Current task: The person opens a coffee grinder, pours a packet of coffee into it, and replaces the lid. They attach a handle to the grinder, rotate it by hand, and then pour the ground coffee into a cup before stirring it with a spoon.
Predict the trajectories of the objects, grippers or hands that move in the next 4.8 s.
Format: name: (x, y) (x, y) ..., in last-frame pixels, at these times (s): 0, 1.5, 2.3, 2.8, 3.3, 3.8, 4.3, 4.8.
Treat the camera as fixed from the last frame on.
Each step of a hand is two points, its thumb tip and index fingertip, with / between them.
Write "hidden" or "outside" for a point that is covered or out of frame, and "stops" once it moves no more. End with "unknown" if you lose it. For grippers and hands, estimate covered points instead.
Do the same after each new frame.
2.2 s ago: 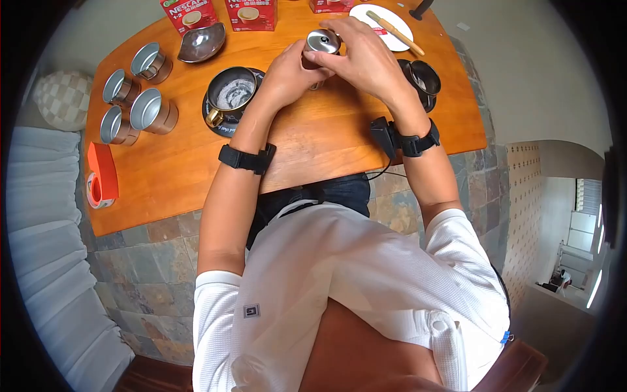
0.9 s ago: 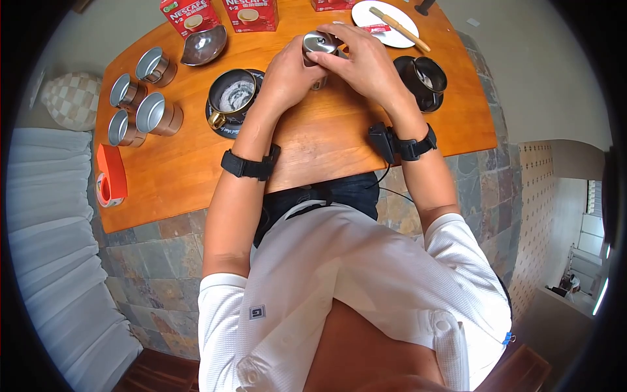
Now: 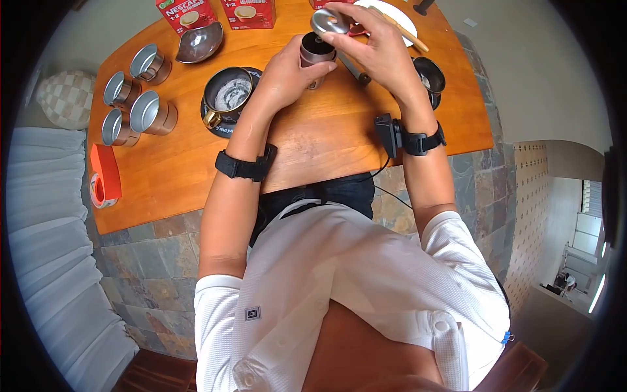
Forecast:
round steel grinder lid: (330, 23) (333, 93) stops
red coffee stick packet: (355, 33) (355, 33) (355, 33) (355, 33) (355, 33) (361, 18) outside (387, 21)
left hand: (332, 67)/(318, 49) (329, 75)/(309, 49) (399, 62)/(383, 61) (387, 8)/(371, 4) (359, 33)/(348, 26) (355, 21)/(350, 19) outside (312, 76)/(296, 52)
right hand: (330, 30)/(332, 4) (360, 82)/(364, 65) (374, 47)/(368, 46) (369, 51)/(365, 52) (381, 52)/(380, 51) (382, 50)/(380, 50) (415, 30)/(398, 17) (422, 44)/(414, 34)

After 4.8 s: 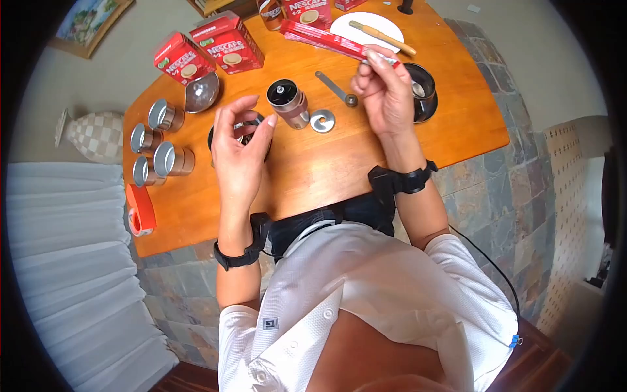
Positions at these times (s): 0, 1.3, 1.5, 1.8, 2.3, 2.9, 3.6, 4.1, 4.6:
red coffee stick packet: (336, 43) (327, 81) (327, 81) (328, 81) (330, 81) (330, 77) (331, 73) (330, 79) (329, 83)
left hand: (274, 121)/(258, 102) (297, 108)/(278, 91) stops
right hand: (375, 56)/(366, 48) (343, 82)/(345, 73) (342, 83)/(344, 74) (343, 85)/(345, 76) (344, 84)/(347, 74) (347, 81)/(350, 70) (350, 79)/(352, 67) (346, 83)/(348, 72) (344, 87)/(347, 76)

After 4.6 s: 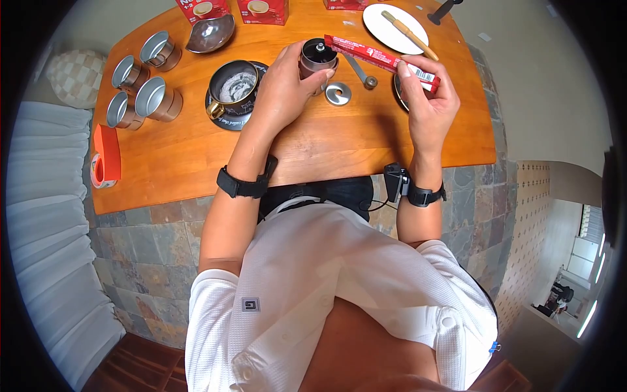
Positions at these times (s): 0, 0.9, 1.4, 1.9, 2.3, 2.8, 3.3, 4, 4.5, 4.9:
red coffee stick packet: (381, 59) (378, 59) (374, 56) (376, 58) (377, 59) (376, 62) (375, 62) (374, 63) (360, 70) (388, 53)
right hand: (400, 68)/(404, 59) (395, 66)/(398, 59) (391, 63)/(394, 56) (395, 66)/(398, 59) (394, 69)/(397, 62) (393, 73)/(397, 65) (392, 73)/(397, 65) (391, 76)/(396, 68) (371, 99)/(370, 89) (383, 70)/(374, 70)

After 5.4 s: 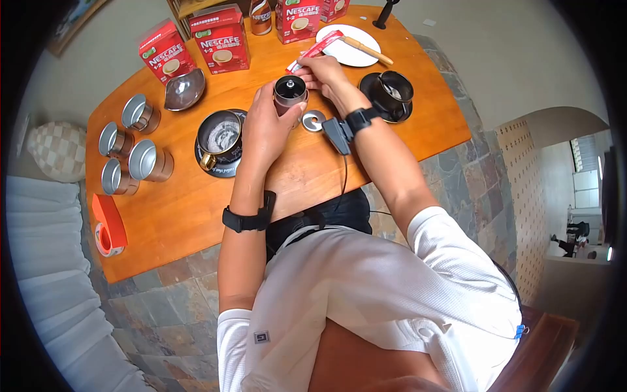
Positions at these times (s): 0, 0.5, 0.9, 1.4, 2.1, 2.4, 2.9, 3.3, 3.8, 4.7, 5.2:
round steel grinder lid: (313, 121) (313, 121) (313, 121) (315, 120) (303, 84) (288, 87) stops
metal crank handle with knob: (326, 94) (326, 94) (326, 94) (326, 94) (326, 94) (326, 94) (326, 94) (326, 94) (326, 94) (343, 77) (322, 83)
right hand: (299, 58)/(296, 65) (313, 55)/(305, 60) (337, 88)/(342, 74) (324, 116)/(330, 101) (306, 94)/(303, 68) (292, 99)/(288, 68) (290, 98)/(287, 72) (291, 102)/(288, 78) (339, 69)/(344, 49) (364, 78)/(371, 79) (344, 75)/(352, 73)

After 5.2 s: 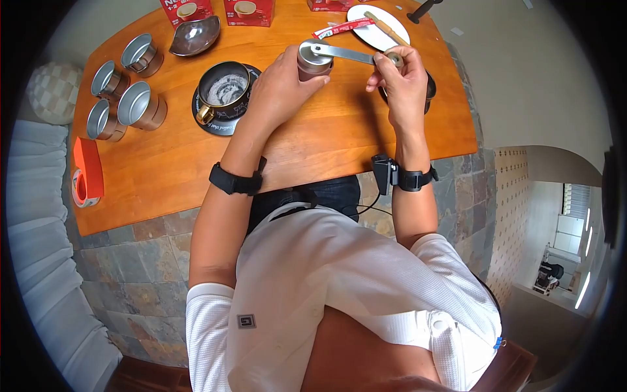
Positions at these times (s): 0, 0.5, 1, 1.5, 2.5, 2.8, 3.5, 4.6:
metal crank handle with knob: (355, 55) (352, 51) (348, 40) (341, 39) (290, 103) (306, 94) (342, 76) (345, 65)
right hand: (377, 54)/(386, 55) (374, 49)/(379, 48) (366, 31)/(368, 29) (354, 26)/(354, 22) (293, 114)/(283, 96) (239, 46)/(238, 37) (379, 105)/(376, 91) (390, 86)/(389, 83)

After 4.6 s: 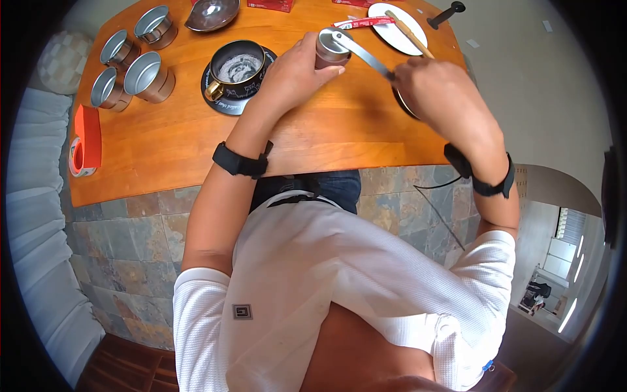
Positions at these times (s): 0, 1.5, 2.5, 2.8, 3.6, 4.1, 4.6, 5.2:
metal crank handle with knob: (366, 56) hidden (365, 62) (358, 46) (343, 16) (365, 63) (363, 47) (362, 32)
left hand: (336, 69)/(321, 43) (335, 71)/(327, 49) (340, 71)/(325, 43) (326, 80)/(326, 55) (341, 70)/(323, 44) stops
right hand: (408, 84)/(407, 80) (323, 103)/(319, 94) (394, 87)/(403, 81) (305, 100)/(297, 84) outside (400, 93)/(399, 86) (266, 61)/(260, 51) (390, 25)/(390, 18)

